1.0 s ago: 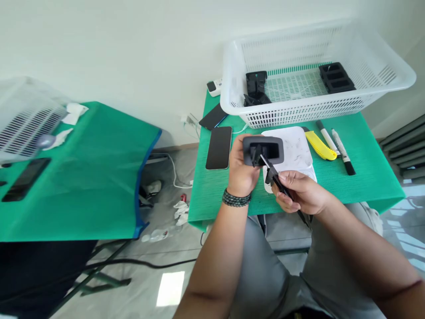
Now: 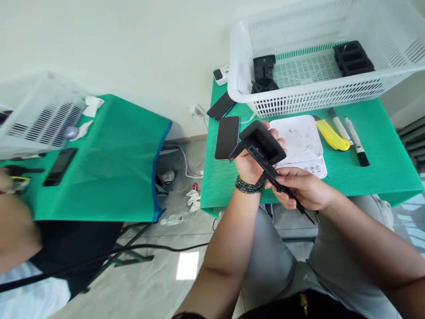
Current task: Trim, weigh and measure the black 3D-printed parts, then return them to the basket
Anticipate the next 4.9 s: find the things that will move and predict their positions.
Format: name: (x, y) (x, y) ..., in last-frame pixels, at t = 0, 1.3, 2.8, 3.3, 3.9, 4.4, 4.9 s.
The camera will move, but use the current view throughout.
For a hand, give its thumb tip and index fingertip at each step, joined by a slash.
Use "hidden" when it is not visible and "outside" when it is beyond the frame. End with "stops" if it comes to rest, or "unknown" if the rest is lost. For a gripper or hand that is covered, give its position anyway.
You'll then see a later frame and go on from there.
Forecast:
black 3D-printed housing with rectangular opening: (264, 143) (247, 124) (260, 140) (261, 140) (271, 129) (272, 135) (271, 138)
black caliper: (272, 175) (295, 163) (291, 146) (291, 148) (299, 141) (299, 144) (298, 145)
left hand: (253, 126)/(267, 127) (238, 124)/(242, 115) (252, 127)/(255, 141) (261, 132)/(262, 145) (243, 120)/(276, 132) (279, 155)/(278, 128) (278, 148)/(277, 134)
right hand: (274, 177)/(270, 188) (287, 159)/(289, 170) (294, 156)/(291, 151) (299, 157)/(287, 152) (299, 151)/(296, 147) (299, 152)/(297, 153) (299, 154)/(295, 153)

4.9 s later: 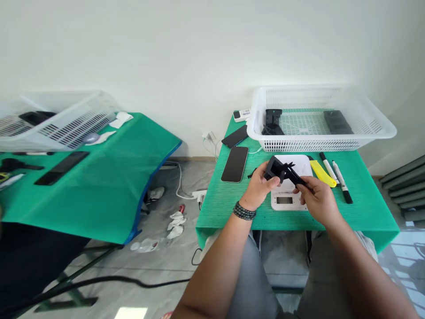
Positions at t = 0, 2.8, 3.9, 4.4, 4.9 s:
black 3D-printed housing with rectangular opening: (275, 169) (285, 168) (331, 177) (311, 176) (300, 178)
black caliper: (296, 178) (351, 164) (361, 182) stops
small irregular black plastic piece: (251, 175) (251, 175) (251, 175) (255, 175) (260, 175)
left hand: (280, 177)/(280, 167) (296, 183)/(284, 154) (256, 154)/(257, 149) (277, 167)/(281, 159) (287, 170)/(286, 163)
right hand: (296, 185)/(292, 184) (354, 166)/(350, 161) (345, 168)/(338, 167) (322, 165)/(317, 163) (308, 164)/(303, 165)

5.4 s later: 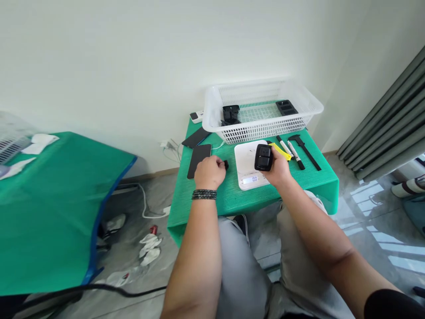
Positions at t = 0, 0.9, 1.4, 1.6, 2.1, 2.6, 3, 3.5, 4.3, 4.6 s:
black 3D-printed housing with rectangular opening: (264, 158) (270, 160) (263, 179) (273, 175) (272, 158) (264, 168) (256, 181) (263, 176) (256, 160) (266, 143)
small irregular black plastic piece: (226, 165) (262, 152) hidden hidden hidden hidden hidden hidden (241, 153) (237, 150)
left hand: (221, 162)/(222, 165) (263, 153)/(265, 165) (261, 153)/(256, 169) (270, 158)/(261, 172) (258, 150)/(256, 165) (262, 156)/(257, 173) (246, 148)/(243, 167) (259, 155)/(254, 171) (243, 145)/(246, 159) (237, 147)/(250, 143)
right hand: (270, 148)/(265, 146) (271, 145)/(270, 152) (252, 161)/(258, 172) (269, 146)/(266, 156) (283, 148)/(272, 150) (267, 151)/(266, 157) (252, 164)/(253, 175) (260, 150)/(264, 167) (254, 149)/(260, 158) (270, 135)/(269, 141)

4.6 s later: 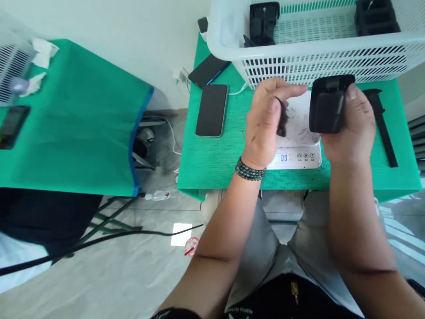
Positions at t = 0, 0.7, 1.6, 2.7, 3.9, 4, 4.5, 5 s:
black 3D-printed housing with rectangular opening: (329, 104) (303, 120) (304, 108) (297, 117) (325, 115) (326, 117) (310, 139) (316, 139)
small irregular black plastic piece: (282, 117) (280, 125) hidden (286, 111) hidden hidden (295, 123) (247, 106)
left hand: (278, 104)/(298, 98) (271, 103)/(299, 92) (333, 132)/(330, 111) (308, 127)/(300, 92) (322, 139)/(347, 95) (324, 142)/(347, 97) (292, 127)/(311, 111) (241, 98)/(256, 91)
right hand: (349, 88)/(334, 100) (326, 99)/(294, 104) (334, 103)/(287, 117) (282, 117)/(301, 135) (346, 100)/(324, 106) (346, 100)/(325, 104) (326, 105)/(307, 115) (336, 107)/(312, 121)

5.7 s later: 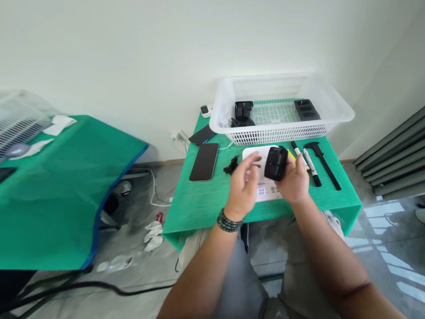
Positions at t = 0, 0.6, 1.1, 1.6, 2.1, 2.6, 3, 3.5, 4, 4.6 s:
black 3D-printed housing with rectangular opening: (276, 163) (255, 161) (233, 158) (245, 155) (250, 158) (261, 154) (265, 157) (267, 160) (281, 165) (271, 162)
white marker with black cap: (311, 167) (311, 167) (311, 167) (309, 168) (310, 174) (287, 191) (295, 185) (323, 170) (303, 172) (300, 174)
right hand: (296, 151)/(274, 154) (287, 156)/(275, 156) (311, 149)/(317, 140) (309, 165)/(311, 150) (313, 168)/(308, 159) (280, 175)/(278, 165) (288, 168)/(283, 163) (315, 150)/(309, 153) (287, 160)/(287, 155) (297, 159)/(292, 150)

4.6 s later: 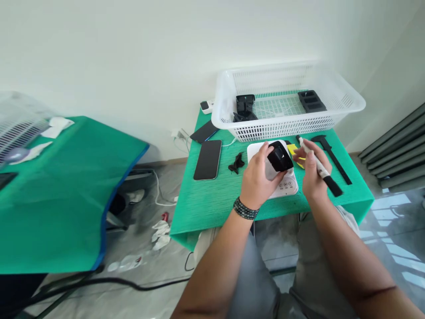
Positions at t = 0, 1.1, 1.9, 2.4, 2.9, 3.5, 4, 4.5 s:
black 3D-printed housing with rectangular opening: (280, 157) (281, 161) (271, 156) (278, 157) (274, 158) (273, 159) (268, 158) (271, 160)
white marker with black cap: (321, 167) (313, 171) (310, 173) (322, 162) (311, 167) (313, 165) (314, 168) (335, 157)
left hand: (286, 171)/(268, 141) (282, 170)/(278, 147) (269, 163)/(273, 152) (272, 167)/(281, 156) (284, 171)/(272, 148) (280, 168)/(264, 151) (275, 167)/(267, 149) (277, 170)/(267, 158)
right hand: (308, 152)/(301, 144) (295, 155)/(290, 154) (288, 158)/(281, 159) (310, 144)/(303, 141) (290, 156)/(290, 155) (289, 155)/(292, 154) (291, 160)/(283, 159) (321, 142)/(318, 136)

